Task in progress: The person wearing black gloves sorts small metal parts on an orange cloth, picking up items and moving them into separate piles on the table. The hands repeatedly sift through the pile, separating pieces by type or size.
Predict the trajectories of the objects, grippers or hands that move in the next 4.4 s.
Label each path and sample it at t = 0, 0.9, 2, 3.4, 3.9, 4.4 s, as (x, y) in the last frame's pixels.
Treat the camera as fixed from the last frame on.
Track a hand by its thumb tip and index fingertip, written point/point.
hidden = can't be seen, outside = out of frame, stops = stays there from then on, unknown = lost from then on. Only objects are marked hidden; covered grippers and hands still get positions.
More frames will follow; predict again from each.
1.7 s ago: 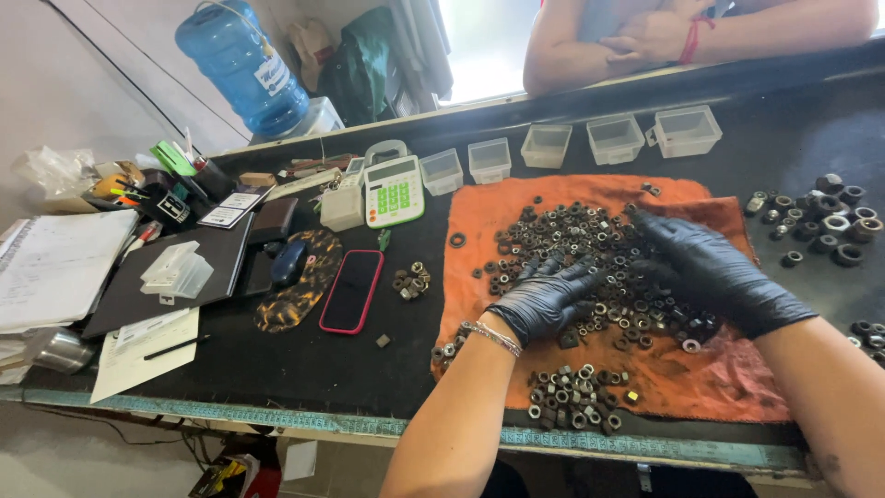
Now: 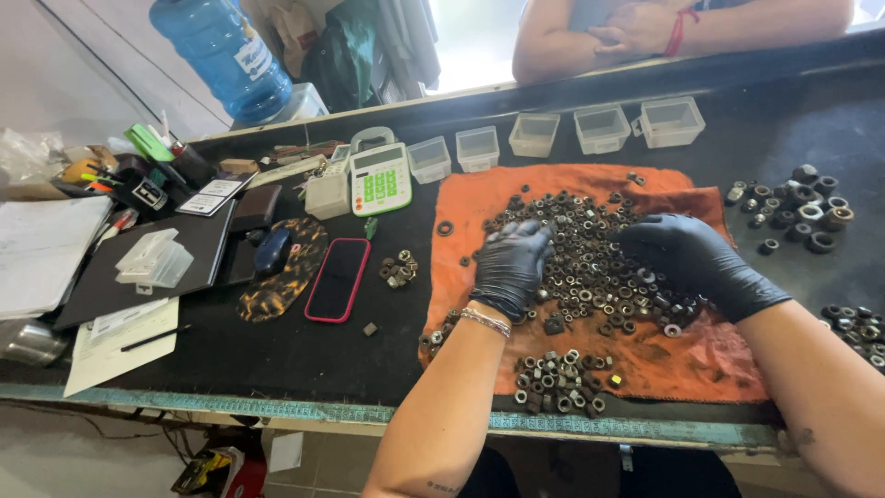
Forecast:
steel hex nut: hidden hidden hidden (581, 242) (590, 314) (590, 360)
left hand: (546, 247)/(552, 232) (546, 257)/(547, 256) (538, 232)/(529, 221) (578, 251)/(575, 234) (561, 238)/(554, 226) (558, 236)/(557, 229)
right hand: (630, 255)/(619, 243) (625, 256)/(614, 241) (590, 232)/(589, 219) (581, 248)/(583, 239) (595, 317)/(597, 313) (595, 368)/(601, 359)

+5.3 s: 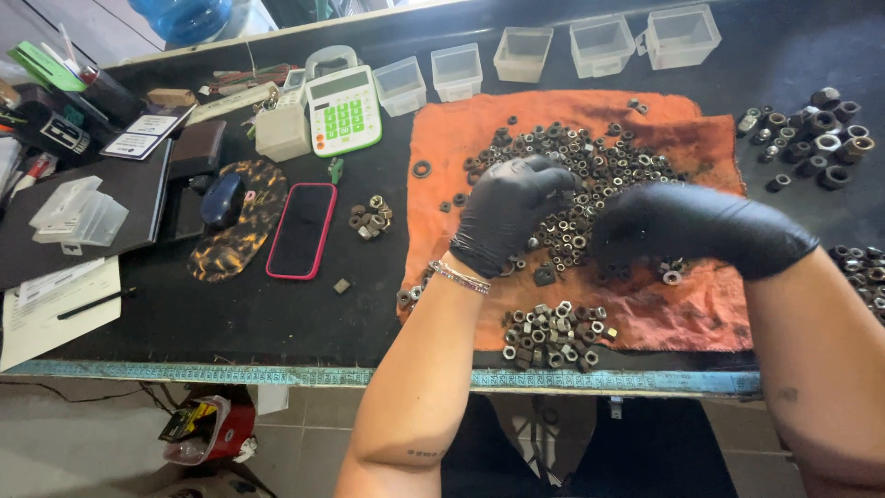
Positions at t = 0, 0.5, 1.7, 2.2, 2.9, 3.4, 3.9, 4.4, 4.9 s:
dark hex nut: hidden (588, 204) (657, 151) (786, 143) hidden hidden hidden hidden hidden
left hand: (572, 194)/(573, 183) (587, 212)/(589, 193) (574, 201)/(560, 199) (579, 196)/(560, 199) (540, 225)/(536, 197) (539, 210)/(542, 202) (568, 226)/(575, 201) (563, 225)/(569, 190) (553, 231)/(567, 189)
right hand: (610, 266)/(598, 257) (598, 218)/(591, 198) (650, 156)/(657, 147) (791, 131)/(803, 133) (671, 137)/(671, 119) (606, 194)/(605, 181) (593, 219)/(589, 204) (593, 210)/(593, 200) (604, 225)/(599, 211)

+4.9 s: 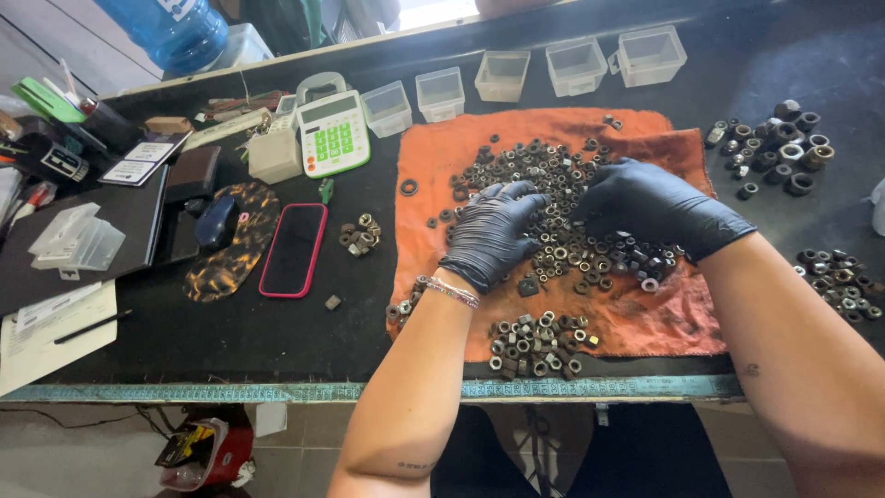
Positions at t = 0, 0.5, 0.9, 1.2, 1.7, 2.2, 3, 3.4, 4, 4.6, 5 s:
steel hex nut: hidden (561, 209) (560, 212) (555, 217) (546, 305) (543, 307) (542, 308) (551, 316) (551, 316) hidden hidden
left hand: (535, 243)/(545, 203) (562, 223)/(570, 181) (562, 219)/(558, 199) (558, 220)/(557, 207) (537, 322)/(555, 308) (534, 321)/(554, 310) (534, 317)/(556, 307) (528, 315)/(566, 298) (525, 293)/(536, 252) (511, 235)/(516, 212) (467, 267)/(479, 242)
right hand: (582, 237)/(577, 223) (568, 211)/(564, 206) (569, 209)/(563, 200) (568, 214)/(563, 206) (577, 195)/(572, 188) (580, 196)/(575, 188) (577, 202)/(574, 193) (581, 208)/(578, 193) (599, 279)/(589, 265) (573, 215)/(554, 191) (574, 201)/(563, 188)

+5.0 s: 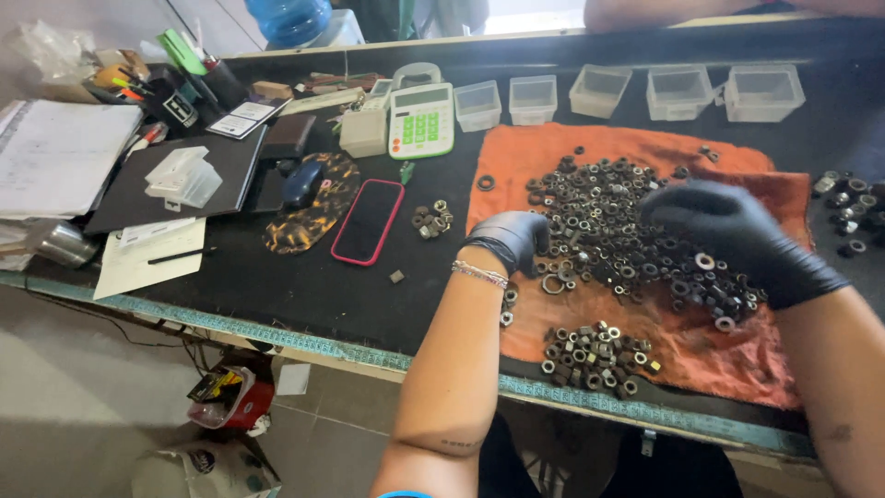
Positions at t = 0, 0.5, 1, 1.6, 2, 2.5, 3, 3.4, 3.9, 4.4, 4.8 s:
thin metal ring washer: (553, 284) (556, 285) (589, 245) (628, 196) (632, 194) (633, 189) (635, 190) (629, 196) (628, 197) (545, 190) (490, 185)
left hand: (527, 270)/(543, 248) (528, 198)/(542, 194) (572, 200)/(578, 192) (515, 220)/(539, 205) (545, 207)/(554, 203) (529, 200)/(535, 206) (496, 174)/(500, 175) (544, 172)/(542, 147) (618, 208)/(634, 185) (502, 178)/(495, 181) (582, 188)/(592, 165)
right hand: (656, 223)/(646, 209) (574, 301)/(563, 292) (598, 257)/(602, 258) (638, 209)/(632, 203) (641, 211)/(635, 201) (642, 204)/(639, 207) (639, 200)/(640, 199) (635, 203)/(635, 200) (640, 213)/(632, 195) (583, 284)/(567, 274) (593, 250)/(593, 246)

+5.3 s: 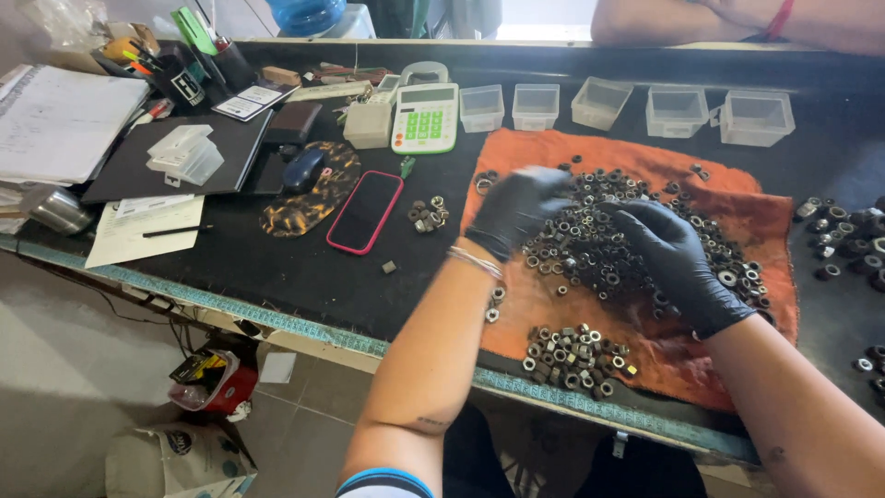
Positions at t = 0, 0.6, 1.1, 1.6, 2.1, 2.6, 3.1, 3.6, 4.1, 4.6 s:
heap of mixed metal nuts and washers: (611, 238) (611, 238) (611, 238) (611, 238) (611, 238) (611, 238) (612, 237) (633, 228) (612, 239) (603, 243)
left hand: (565, 199)/(569, 190) (497, 199)/(503, 189) (501, 213)/(501, 206) (476, 191)/(486, 168) (485, 236)/(505, 213) (496, 230)/(502, 217) (555, 256)/(565, 217) (576, 271)/(587, 217) (573, 268)/(567, 210) (536, 195)/(548, 178)
right hand: (617, 215)/(614, 208) (597, 259)/(595, 246) (597, 260)/(597, 248) (596, 264)/(594, 251) (629, 234)/(651, 190) (618, 244)/(624, 223) (623, 237)/(628, 209) (578, 278)/(582, 224) (610, 261)/(620, 205) (610, 236)/(617, 203)

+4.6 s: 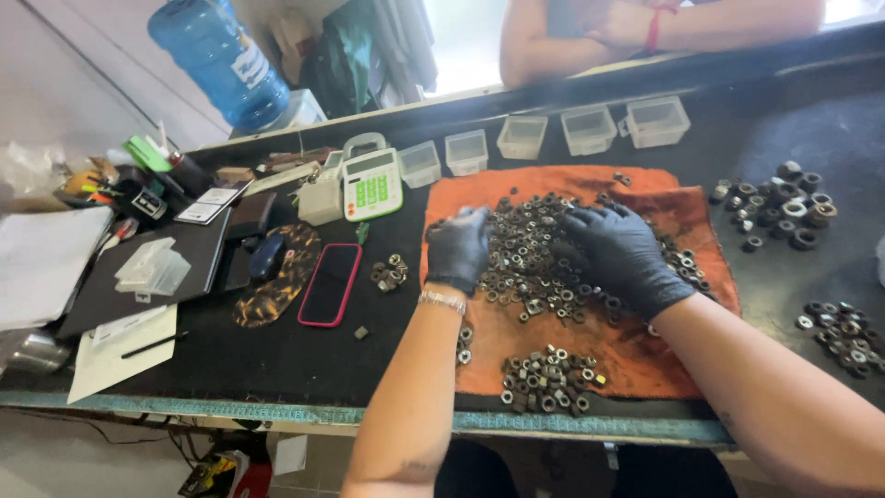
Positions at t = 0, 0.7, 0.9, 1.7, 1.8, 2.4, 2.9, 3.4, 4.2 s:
left hand: (487, 227)/(494, 209) (491, 193)/(494, 193) (493, 188)/(487, 180) (505, 199)/(525, 199) (510, 195)/(535, 195) (535, 205)/(535, 189) (535, 198)/(558, 195) (512, 207)/(502, 187) (510, 195)/(519, 187)
right hand: (557, 251)/(556, 220) (563, 236)/(569, 221) (566, 236)/(569, 219) (556, 242)/(556, 222) (555, 244)/(553, 224) (538, 249)/(538, 222) (539, 257)/(543, 240) (561, 227)/(564, 212) (575, 211)/(582, 195)

